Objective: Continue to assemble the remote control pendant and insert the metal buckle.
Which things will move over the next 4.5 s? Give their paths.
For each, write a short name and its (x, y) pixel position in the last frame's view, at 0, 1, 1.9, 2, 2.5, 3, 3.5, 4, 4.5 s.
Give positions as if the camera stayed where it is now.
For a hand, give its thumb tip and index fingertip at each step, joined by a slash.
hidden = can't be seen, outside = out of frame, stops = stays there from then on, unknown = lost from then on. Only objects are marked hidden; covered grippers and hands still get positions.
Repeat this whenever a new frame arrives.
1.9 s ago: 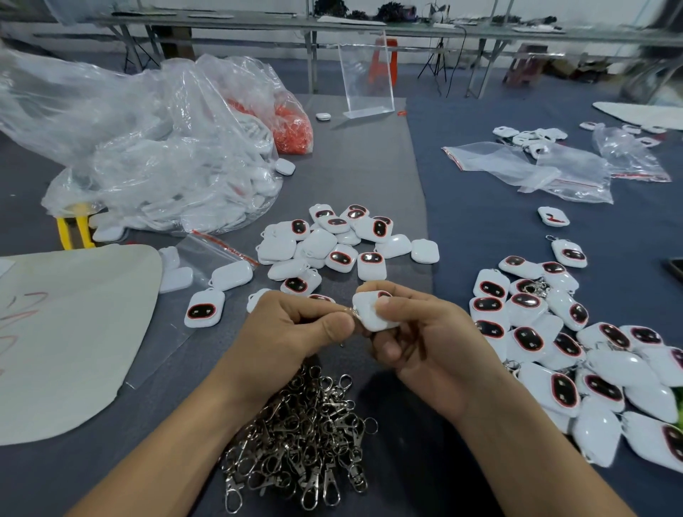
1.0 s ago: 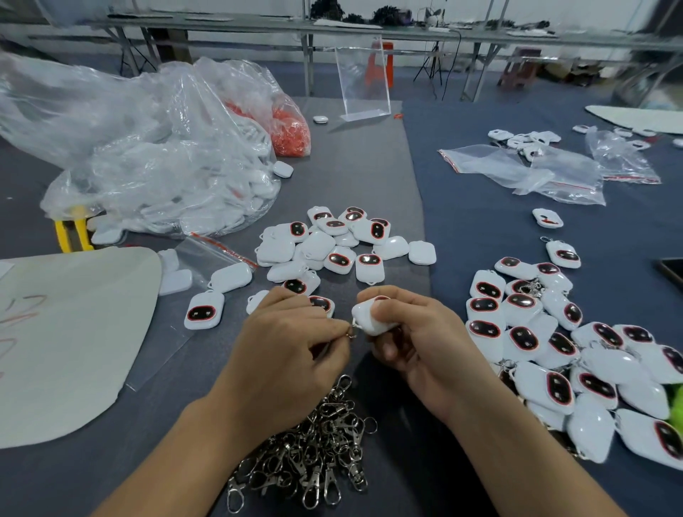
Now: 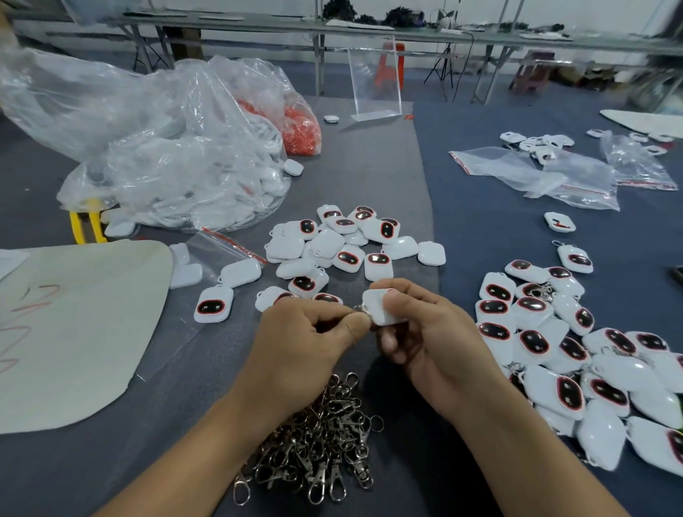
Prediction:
white remote pendant with red-black face: (383, 306) (371, 301) (436, 324) (443, 326) (475, 337) stops
white remote pendant with red-black face: (328, 300) (328, 300) (328, 300) (328, 300) (337, 314) (370, 308) (393, 298) (373, 317) (379, 318)
metal swivel clasp with ring: (359, 309) hidden (462, 360) stops
metal swivel clasp with ring: hidden hidden hidden hidden hidden (346, 358) (335, 337) (333, 330) (345, 332)
left hand: (371, 314)/(373, 320) (347, 325)/(331, 349) (392, 382)/(379, 361) (384, 416)/(391, 365) (358, 386)/(377, 378) (340, 353)/(354, 340) (312, 314)/(330, 297) (324, 309)/(324, 285) (344, 323)/(351, 313)
right hand: (379, 299)/(369, 294) (359, 307)/(366, 285) (486, 310)/(469, 293) (480, 318)/(466, 283) (355, 327)/(321, 298) (379, 321)/(361, 304) (370, 306)/(372, 292) (338, 331)/(332, 323) (346, 323)/(347, 321)

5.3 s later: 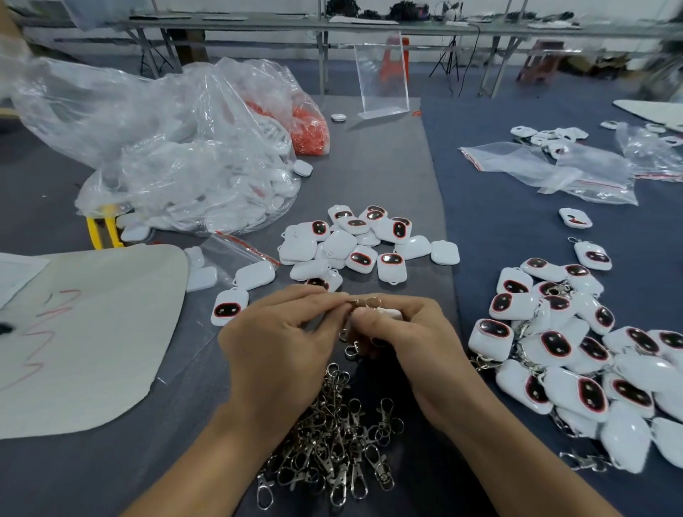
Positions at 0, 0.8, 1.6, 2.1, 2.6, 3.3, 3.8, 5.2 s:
white remote pendant with red-black face: (383, 313) (400, 315) (404, 313) (382, 320) (395, 311) (403, 317) (397, 324) (390, 318)
metal swivel clasp with ring: (353, 318) (362, 326) (363, 331) (325, 344) (352, 324) (361, 332) (358, 345) (362, 337)
left hand: (346, 301)/(348, 290) (350, 312)/(357, 304) (356, 323)/(365, 319) (325, 296)/(331, 293) (350, 314)/(356, 308) (355, 334)/(365, 325) (350, 344)/(363, 339) (362, 340)/(368, 330)
right hand: (350, 315)/(340, 318) (353, 321)/(357, 326) (368, 314)/(367, 319) (361, 338)/(334, 325) (352, 322)/(354, 318) (362, 326)/(362, 325) (359, 332)/(359, 333) (383, 320)/(389, 300)

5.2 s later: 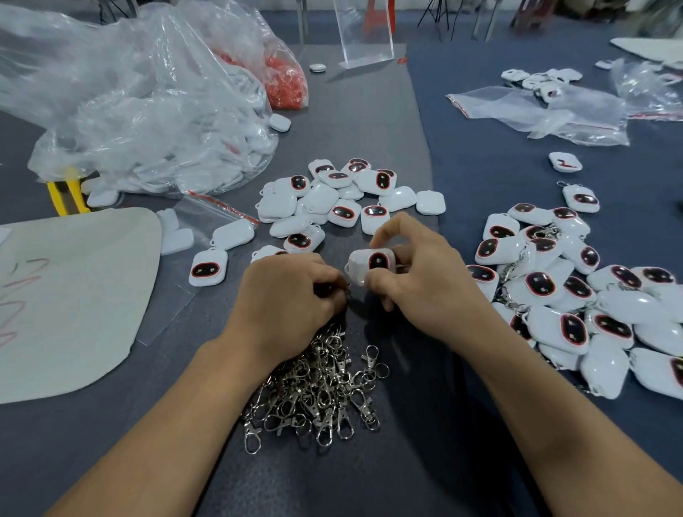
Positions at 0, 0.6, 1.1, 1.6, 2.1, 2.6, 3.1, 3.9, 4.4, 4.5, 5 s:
white remote pendant with red-black face: (370, 265) (362, 275) (375, 268) (371, 265) (363, 260) (368, 257) (373, 254) (360, 250) (358, 255) (374, 249) (409, 247)
metal swivel clasp with ring: (346, 290) (338, 270) (350, 284) (359, 288) (345, 275) (346, 270) (347, 266) (345, 278) (342, 283) (348, 271) (453, 311)
left hand: (346, 293)/(352, 283) (347, 290)/(347, 284) (344, 283)/(348, 268) (357, 275)/(353, 262) (345, 272)/(353, 260) (348, 264)/(353, 269) (350, 271)/(353, 267) (348, 277)/(343, 296) (341, 284)/(334, 295) (333, 280)/(335, 273) (289, 253)/(284, 252)
right hand: (366, 272)/(371, 250) (356, 270)/(355, 267) (378, 270)/(372, 256) (374, 267)/(368, 251) (365, 260)/(361, 246) (368, 258)/(366, 240) (377, 257)/(385, 239) (362, 247)/(376, 226) (360, 249)/(358, 231) (379, 237)/(375, 223) (453, 253)/(440, 235)

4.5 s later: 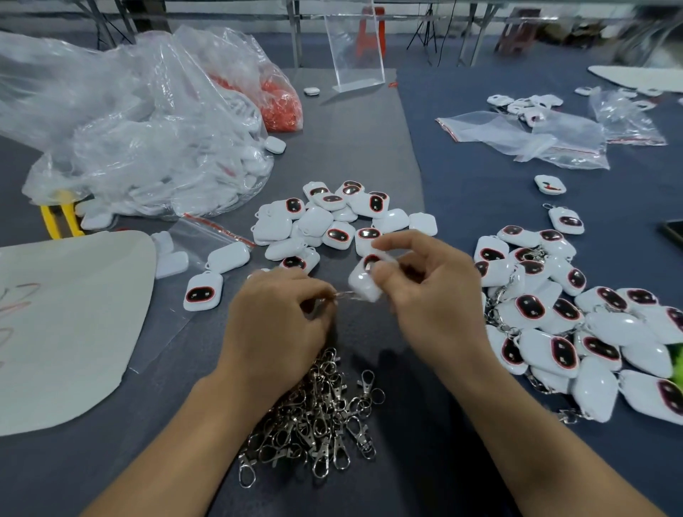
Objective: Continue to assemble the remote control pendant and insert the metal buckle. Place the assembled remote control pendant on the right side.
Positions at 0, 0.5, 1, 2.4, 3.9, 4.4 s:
white remote pendant with red-black face: (369, 276) (402, 273) (435, 269) stops
white remote pendant with red-black face: (264, 280) (273, 285) (336, 296) (372, 292) (376, 286) (373, 297)
metal swivel clasp with ring: (344, 295) (447, 333) hidden hidden hidden hidden
metal swivel clasp with ring: hidden hidden hidden (333, 296) (325, 286) (328, 309)
left hand: (329, 304)/(330, 296) (284, 276)/(279, 275) (349, 304)/(351, 251) (331, 292)/(332, 295) (318, 285)/(322, 281) (333, 294)/(333, 297)
right hand: (374, 262)/(369, 249) (446, 276)/(433, 259) (344, 270)/(323, 279) (321, 313)/(331, 311) (328, 288)/(330, 287) (336, 293)/(330, 294)

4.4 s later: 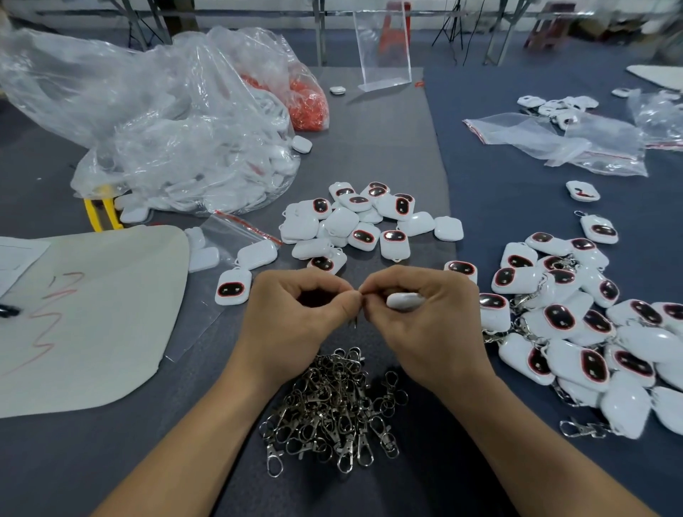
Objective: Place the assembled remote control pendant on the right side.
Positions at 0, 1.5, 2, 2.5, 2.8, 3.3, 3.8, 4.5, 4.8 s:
white remote pendant with red-black face: (404, 301) (385, 286) (375, 306) (381, 294) (397, 303) (399, 295) (399, 300) (393, 303) (392, 302)
metal swivel clasp with ring: (355, 309) (348, 311) (352, 319) (354, 314) (358, 316) (367, 306) (369, 312) (370, 312) (367, 318)
left hand: (361, 295)/(360, 298) (348, 316)/(351, 309) (346, 323)/(361, 311) (358, 328)/(364, 320) (358, 299)/(362, 299) (366, 308)/(368, 300) (367, 302)/(366, 301) (367, 325)/(374, 311) (364, 324)/(371, 317)
right hand: (363, 293)/(358, 295) (377, 296)/(377, 268) (374, 300)/(361, 293) (381, 290)/(371, 282) (380, 310)/(364, 300) (369, 301)/(369, 304) (370, 305)/(371, 308) (371, 313)/(368, 304) (368, 312)/(364, 305)

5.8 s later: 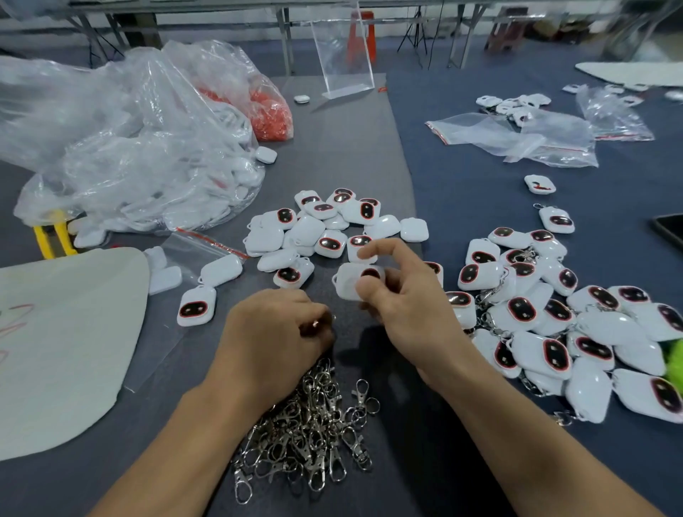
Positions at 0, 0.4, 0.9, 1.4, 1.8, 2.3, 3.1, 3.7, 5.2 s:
white remote pendant with red-black face: (360, 281) (353, 307) (353, 312) (358, 309) (358, 307) (352, 305) (344, 298) (343, 292) (371, 289)
metal swivel clasp with ring: (323, 322) (324, 307) (326, 309) (332, 322) (331, 313) (319, 327) (319, 311) (324, 326) (346, 311)
left hand: (328, 334)/(325, 330) (331, 335)/(343, 324) (331, 333)/(340, 317) (324, 327)/(335, 314) (335, 321)/(334, 300) (335, 323)/(331, 312) (316, 311)/(312, 327) (325, 302)/(329, 311) (328, 309)/(336, 292)
right hand: (358, 280)/(350, 259) (352, 299)/(342, 296) (349, 304)/(338, 303) (359, 305)/(346, 299) (358, 301)/(345, 295) (351, 301)/(339, 294) (341, 290)/(334, 283) (348, 279)/(335, 271) (368, 266)/(361, 259)

